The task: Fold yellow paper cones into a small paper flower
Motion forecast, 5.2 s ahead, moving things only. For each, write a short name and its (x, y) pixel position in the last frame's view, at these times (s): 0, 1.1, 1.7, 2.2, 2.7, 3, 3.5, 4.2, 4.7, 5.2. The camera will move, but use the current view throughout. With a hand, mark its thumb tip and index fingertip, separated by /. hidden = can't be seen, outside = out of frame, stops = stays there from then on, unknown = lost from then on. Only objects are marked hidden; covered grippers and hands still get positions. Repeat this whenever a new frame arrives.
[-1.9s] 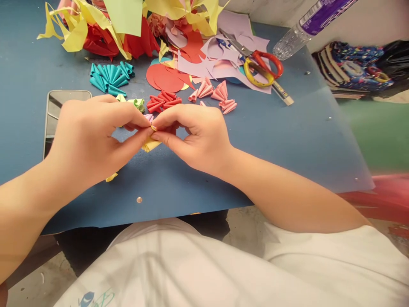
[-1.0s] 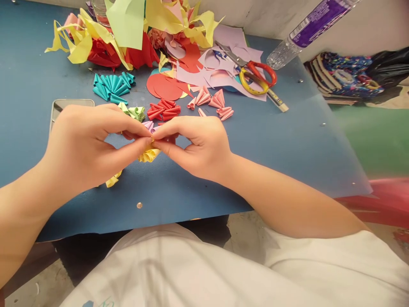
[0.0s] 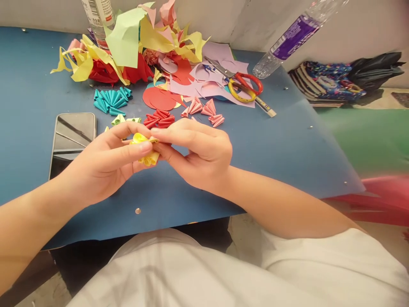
yellow paper flower: (146, 149) (145, 148) (148, 147) (148, 148) (147, 155) (145, 155) (147, 155) (149, 157) (143, 152) (147, 155)
left hand: (154, 143)/(152, 137) (152, 147)/(147, 142) (154, 146)/(146, 139) (152, 147)/(137, 145) (153, 152)/(147, 144) (153, 153)/(151, 144) (153, 152)/(158, 144) (157, 147)/(158, 146) (152, 153)/(146, 149) (153, 150)/(143, 151)
right hand: (162, 140)/(152, 141) (162, 148)/(149, 149) (163, 146)/(156, 154) (160, 150)/(162, 158) (165, 152)/(156, 158) (160, 150)/(152, 153) (150, 176)/(150, 161) (147, 169)/(155, 157) (153, 153)/(152, 154) (158, 151)/(156, 140)

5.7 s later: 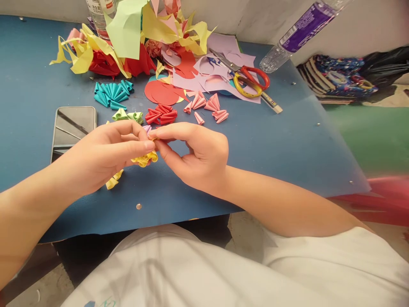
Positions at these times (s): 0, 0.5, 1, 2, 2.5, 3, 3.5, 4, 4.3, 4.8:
yellow paper flower: (146, 154) (144, 157) (144, 152) (147, 137) (146, 126) (145, 121) (145, 118) (145, 115) stops
left hand: (158, 148)/(145, 148) (157, 146)/(149, 152) (153, 147)/(152, 147) (153, 137)/(140, 139) (146, 132)/(142, 122) (142, 131)/(139, 107) (138, 129)/(135, 99) (136, 128)/(131, 91) (138, 128)/(131, 92) (135, 125)/(130, 92)
right hand: (163, 140)/(153, 143) (159, 144)/(156, 147) (162, 145)/(156, 152) (153, 140)/(154, 139) (157, 136)/(146, 121) (156, 143)/(151, 116) (157, 147)/(160, 111) (159, 146)/(164, 105) (159, 146)/(162, 106) (159, 147)/(166, 105)

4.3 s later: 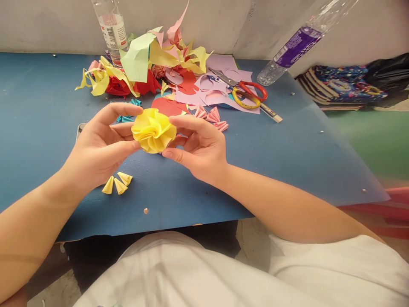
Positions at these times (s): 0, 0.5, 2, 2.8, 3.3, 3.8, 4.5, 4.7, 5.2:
yellow paper flower: (153, 131) (153, 131) (151, 142) (147, 146) (152, 148) (153, 148) (152, 151) (151, 153) (155, 151)
left hand: (149, 142)/(144, 115) (146, 139)/(143, 115) (160, 156)/(159, 135) (156, 150)/(156, 141) (155, 146)/(157, 144) (155, 149)/(156, 148) (157, 152)/(158, 146) (157, 156)/(158, 148) (156, 142)/(164, 143)
right hand: (165, 156)/(167, 123) (165, 156)/(170, 124) (163, 155)/(154, 149) (162, 165)/(150, 162) (168, 158)/(157, 154) (157, 167)/(147, 163) (163, 161)/(157, 158) (160, 163)/(157, 161) (160, 159)/(161, 153)

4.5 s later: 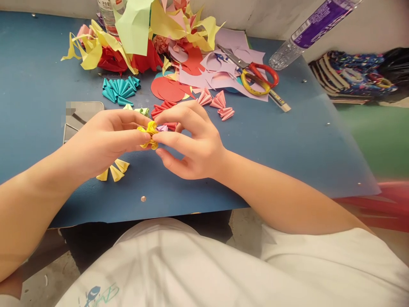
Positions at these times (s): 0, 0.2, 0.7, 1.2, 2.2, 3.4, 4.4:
yellow paper flower: (150, 135) (148, 137) (154, 134) (155, 132) (155, 131) (153, 132) (151, 145)
left hand: (155, 136)/(157, 129) (155, 140)/(157, 132) (154, 124)/(163, 126) (161, 124)/(153, 131) (158, 132)/(155, 126) (160, 131)/(154, 127) (160, 138)/(160, 139)
right hand: (162, 147)/(155, 143) (158, 149)/(155, 147) (159, 143)/(161, 136) (156, 144)/(159, 131) (161, 139)/(163, 135) (163, 137)/(162, 135) (169, 139)/(161, 146)

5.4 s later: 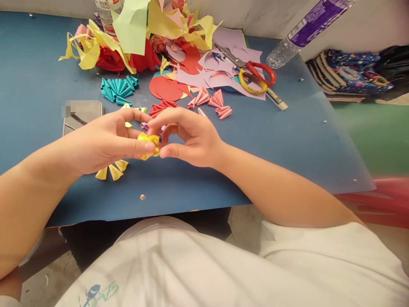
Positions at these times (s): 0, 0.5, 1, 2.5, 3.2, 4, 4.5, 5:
yellow paper flower: (149, 146) (149, 143) (149, 142) (150, 150) (150, 150) (149, 152) (145, 165) (149, 145)
left hand: (158, 146)/(154, 126) (157, 145)/(155, 129) (156, 144)/(150, 136) (155, 154)/(151, 147) (156, 151)/(153, 150) (154, 153)/(152, 153) (151, 170)/(162, 136) (157, 152)/(155, 146)
right hand: (161, 159)/(151, 132) (160, 140)/(157, 139) (162, 141)/(159, 147) (156, 157)/(161, 153) (162, 146)/(162, 154) (164, 152)/(158, 153) (154, 161)/(143, 160) (159, 146)/(160, 150)

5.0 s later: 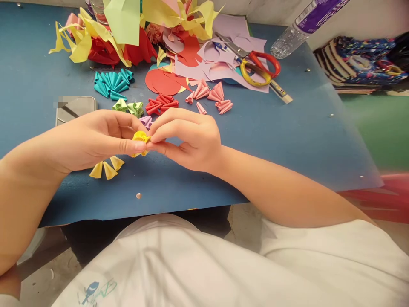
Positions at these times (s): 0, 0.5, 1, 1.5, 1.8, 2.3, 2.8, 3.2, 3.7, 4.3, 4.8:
yellow paper flower: (141, 142) (142, 139) (142, 138) (141, 135) (141, 136) (141, 144) (142, 131) (137, 132) (143, 133) stops
left hand: (150, 150)/(148, 143) (152, 146)/(147, 140) (151, 143)/(147, 137) (154, 145)/(147, 136) (147, 145)/(147, 131) (146, 153)/(153, 144) (149, 139)/(150, 122) (145, 144)/(151, 125) (143, 128)/(150, 126) (153, 130)/(148, 139) (157, 138)/(150, 130)
right hand: (152, 144)/(152, 147) (162, 132)/(153, 141) (160, 138)/(148, 143) (155, 141)/(151, 140) (152, 148)/(147, 131) (151, 150)/(151, 144) (158, 130)/(151, 129) (161, 126)/(156, 135) (152, 132)/(153, 133) (149, 138)/(149, 136) (156, 131)/(147, 134)

